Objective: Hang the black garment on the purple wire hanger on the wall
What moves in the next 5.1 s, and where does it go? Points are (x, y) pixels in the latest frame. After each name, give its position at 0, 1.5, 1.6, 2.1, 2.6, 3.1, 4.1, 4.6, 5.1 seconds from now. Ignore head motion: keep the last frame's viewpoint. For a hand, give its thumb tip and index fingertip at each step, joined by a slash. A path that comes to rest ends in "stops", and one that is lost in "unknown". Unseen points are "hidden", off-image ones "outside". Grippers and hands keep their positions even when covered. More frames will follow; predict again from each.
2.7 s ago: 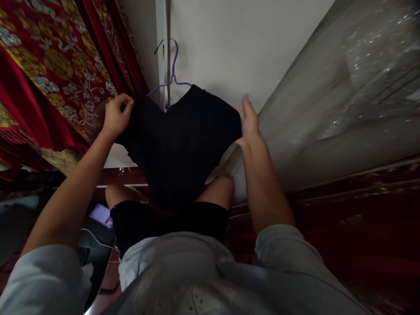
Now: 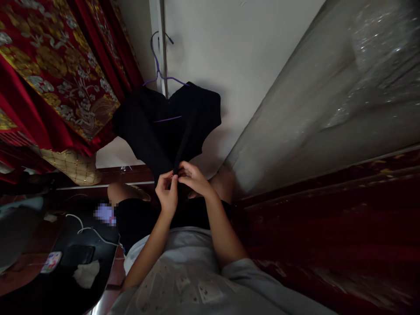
black garment: (167, 136) (176, 142) (175, 142) (173, 141) (184, 136) (167, 142) (162, 167) (171, 174) (158, 180)
left hand: (176, 175)/(173, 173) (164, 100)/(166, 101) (164, 101)/(166, 103) (173, 117)/(176, 121) (174, 126)/(176, 105) (154, 122)/(161, 105) (155, 137)/(155, 126) (168, 133)/(170, 154) unknown
right hand: (177, 177)/(176, 170) (177, 120)/(174, 113) (170, 100)/(169, 95) (180, 83)/(179, 95) (271, 83)/(251, 98) (196, 115)/(196, 120) (162, 153)/(163, 155) (167, 130)/(167, 137) (160, 157)/(160, 146)

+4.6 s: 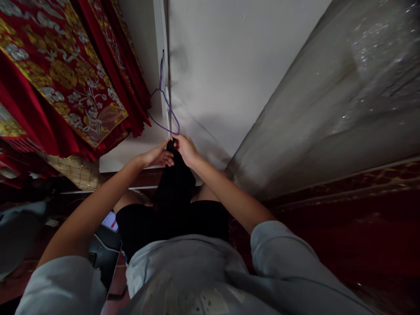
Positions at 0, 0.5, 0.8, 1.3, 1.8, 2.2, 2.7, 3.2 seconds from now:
black garment: (175, 179) (161, 186) (151, 191) (166, 170) (156, 182) (148, 172) (152, 169) (188, 151)
right hand: (170, 136)/(171, 143) (164, 163)/(163, 152) (168, 174)/(162, 174) (180, 165)/(174, 157) (191, 167)/(180, 154) (179, 133)/(183, 130) (172, 120)/(173, 124) (214, 111)/(215, 116)

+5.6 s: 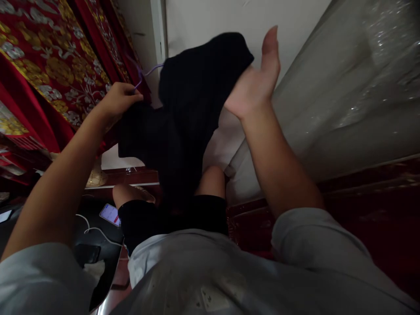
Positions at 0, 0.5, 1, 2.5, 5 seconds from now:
black garment: (184, 118) (165, 175) (169, 132) (160, 142) (179, 135)
purple wire hanger: (142, 77) (153, 110) (197, 61) (169, 85) (169, 85)
left hand: (142, 99)/(141, 100) (179, 115)/(175, 105) (80, 90)/(114, 99) (145, 175)/(142, 174) (182, 175)/(182, 176)
right hand: (269, 28)/(209, 57) (163, 142)/(167, 110) (198, 112)/(217, 80) (170, 160)/(171, 164) unknown

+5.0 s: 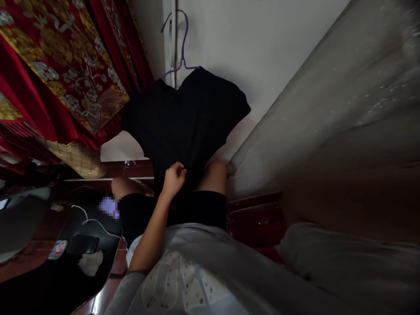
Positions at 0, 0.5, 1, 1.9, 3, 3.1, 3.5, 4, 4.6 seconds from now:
black garment: (184, 127) (183, 128) (183, 130) (183, 138) (170, 130) (171, 132) (173, 174) (183, 156) (186, 148)
purple wire hanger: (182, 67) (182, 67) (182, 67) (182, 67) (182, 67) (182, 67) (182, 67) (182, 67) (206, 61)
left hand: (185, 169)/(185, 170) (185, 169)/(185, 170) (187, 170)/(187, 170) (186, 97)/(185, 97) (107, 80)/(127, 95) unknown

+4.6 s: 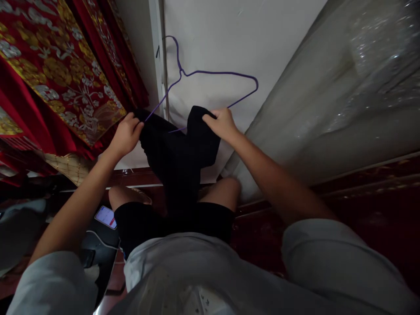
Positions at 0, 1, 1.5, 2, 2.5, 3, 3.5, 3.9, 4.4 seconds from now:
black garment: (178, 157) (180, 142) (177, 140) (156, 188) (156, 173) (159, 119) (174, 141) (171, 139) (170, 139)
purple wire hanger: (186, 88) (165, 81) (165, 75) (128, 124) (117, 125) (149, 48) (158, 92) stops
left hand: (144, 125)/(138, 133) (143, 92)/(146, 93) (138, 101)/(135, 98) (145, 133)/(150, 136) (121, 120)/(117, 128) (153, 148)/(153, 130) (173, 174)/(168, 172) (168, 176)/(168, 174) (170, 177)/(172, 176)

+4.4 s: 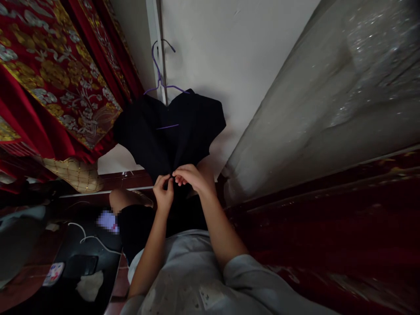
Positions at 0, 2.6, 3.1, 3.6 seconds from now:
black garment: (171, 140) (169, 139) (176, 173) (176, 161)
left hand: (172, 179)/(174, 178) (118, 143)/(129, 147) (160, 155)/(163, 153) (161, 173)/(158, 177)
right hand: (174, 174)/(175, 178) (170, 159)/(172, 164) (168, 173)/(165, 159) (175, 121)/(174, 119)

